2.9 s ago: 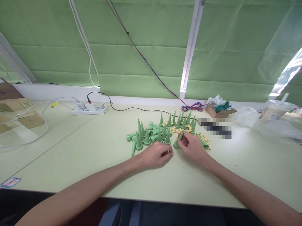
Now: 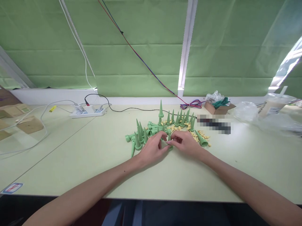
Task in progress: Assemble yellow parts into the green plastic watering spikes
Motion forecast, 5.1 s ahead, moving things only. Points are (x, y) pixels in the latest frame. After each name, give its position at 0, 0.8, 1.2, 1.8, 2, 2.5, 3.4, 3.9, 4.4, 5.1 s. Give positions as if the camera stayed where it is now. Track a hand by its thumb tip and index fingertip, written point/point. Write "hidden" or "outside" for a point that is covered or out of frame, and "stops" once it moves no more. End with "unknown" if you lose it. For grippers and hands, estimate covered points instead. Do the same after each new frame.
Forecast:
small yellow plastic valve: hidden hidden hidden hidden hidden hidden (177, 130) (171, 136) (170, 136) (171, 139)
left hand: (170, 145)/(167, 141) (170, 146)/(167, 148) (169, 143)/(166, 148) (169, 144)/(167, 148) (169, 145)/(167, 147) (169, 145)/(166, 148) (168, 141)/(166, 145) (167, 140)/(168, 139) (167, 139)/(167, 138) (168, 141)/(170, 140)
right hand: (168, 142)/(174, 144) (180, 131)/(178, 133) (181, 134)/(178, 134) (181, 132)/(179, 134) (181, 133)/(179, 134) (182, 134)/(178, 134) (181, 131)/(178, 133) (176, 139)/(170, 141) stops

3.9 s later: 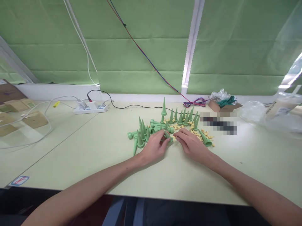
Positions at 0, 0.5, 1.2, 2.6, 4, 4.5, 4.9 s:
left hand: (169, 138)/(170, 138) (169, 137)/(169, 136) (171, 140)/(172, 138) (171, 144)/(175, 139) (173, 140)/(167, 147) (172, 140)/(171, 136) (168, 133)/(166, 151)
right hand: (178, 138)/(173, 139) (178, 137)/(172, 138) (178, 136)/(174, 140) (176, 137)/(182, 145) (179, 134)/(184, 144) (179, 132)/(184, 143) (177, 135)/(180, 143)

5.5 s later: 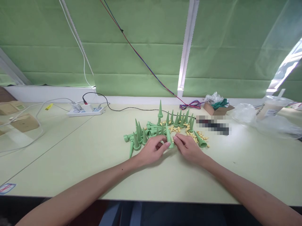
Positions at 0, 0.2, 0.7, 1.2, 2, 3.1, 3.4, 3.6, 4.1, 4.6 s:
left hand: (170, 143)/(165, 148) (171, 145)/(167, 147) (168, 146)/(172, 143) (166, 139)/(164, 144) (169, 140)/(162, 149) (165, 143)/(168, 139) (166, 141)/(166, 138) (163, 135)/(165, 147) (167, 139)/(161, 152) (172, 147)/(167, 148)

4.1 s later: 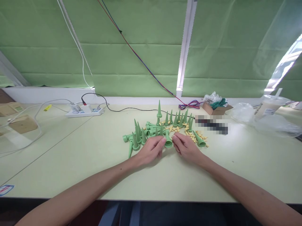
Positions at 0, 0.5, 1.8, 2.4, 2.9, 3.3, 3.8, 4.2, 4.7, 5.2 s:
left hand: (166, 139)/(160, 152) (171, 147)/(166, 148) (166, 139)/(163, 142) (168, 140)/(160, 150) (171, 144)/(163, 147) (170, 145)/(164, 145) (168, 147)/(167, 147) (168, 141)/(166, 148) (169, 140)/(164, 148) (169, 142)/(163, 146)
right hand: (172, 136)/(178, 147) (172, 136)/(179, 146) (175, 132)/(179, 145) (172, 136)/(177, 147) (173, 136)/(178, 147) (173, 136)/(179, 152) (172, 137)/(181, 155) (173, 135)/(177, 147) stops

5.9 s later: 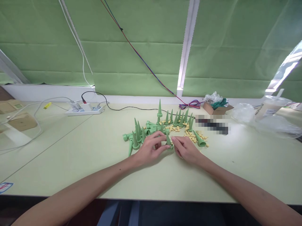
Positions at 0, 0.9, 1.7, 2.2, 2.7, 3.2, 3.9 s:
left hand: (169, 146)/(166, 148) (167, 147)/(174, 142) (171, 145)/(167, 147) (173, 145)/(167, 147) (172, 143)/(164, 147) (173, 144)/(166, 147) (173, 142)/(167, 146)

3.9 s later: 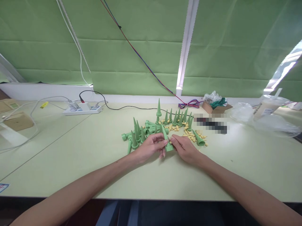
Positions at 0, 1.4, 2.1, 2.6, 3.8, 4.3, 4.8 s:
small yellow plastic valve: (171, 143) (171, 141) (169, 140) (169, 141) (170, 146) (168, 149) (167, 149)
left hand: (172, 142)/(166, 146) (168, 145)/(173, 143) (169, 139)/(165, 142) (170, 139)/(164, 142) (167, 136)/(167, 147) (169, 139)/(166, 150) (169, 139)/(166, 150)
right hand: (171, 138)/(177, 147) (170, 134)/(177, 149) (169, 137)/(176, 148) (170, 139)/(176, 148) (166, 146)/(175, 152) (164, 150)/(173, 155) (164, 150)/(173, 155)

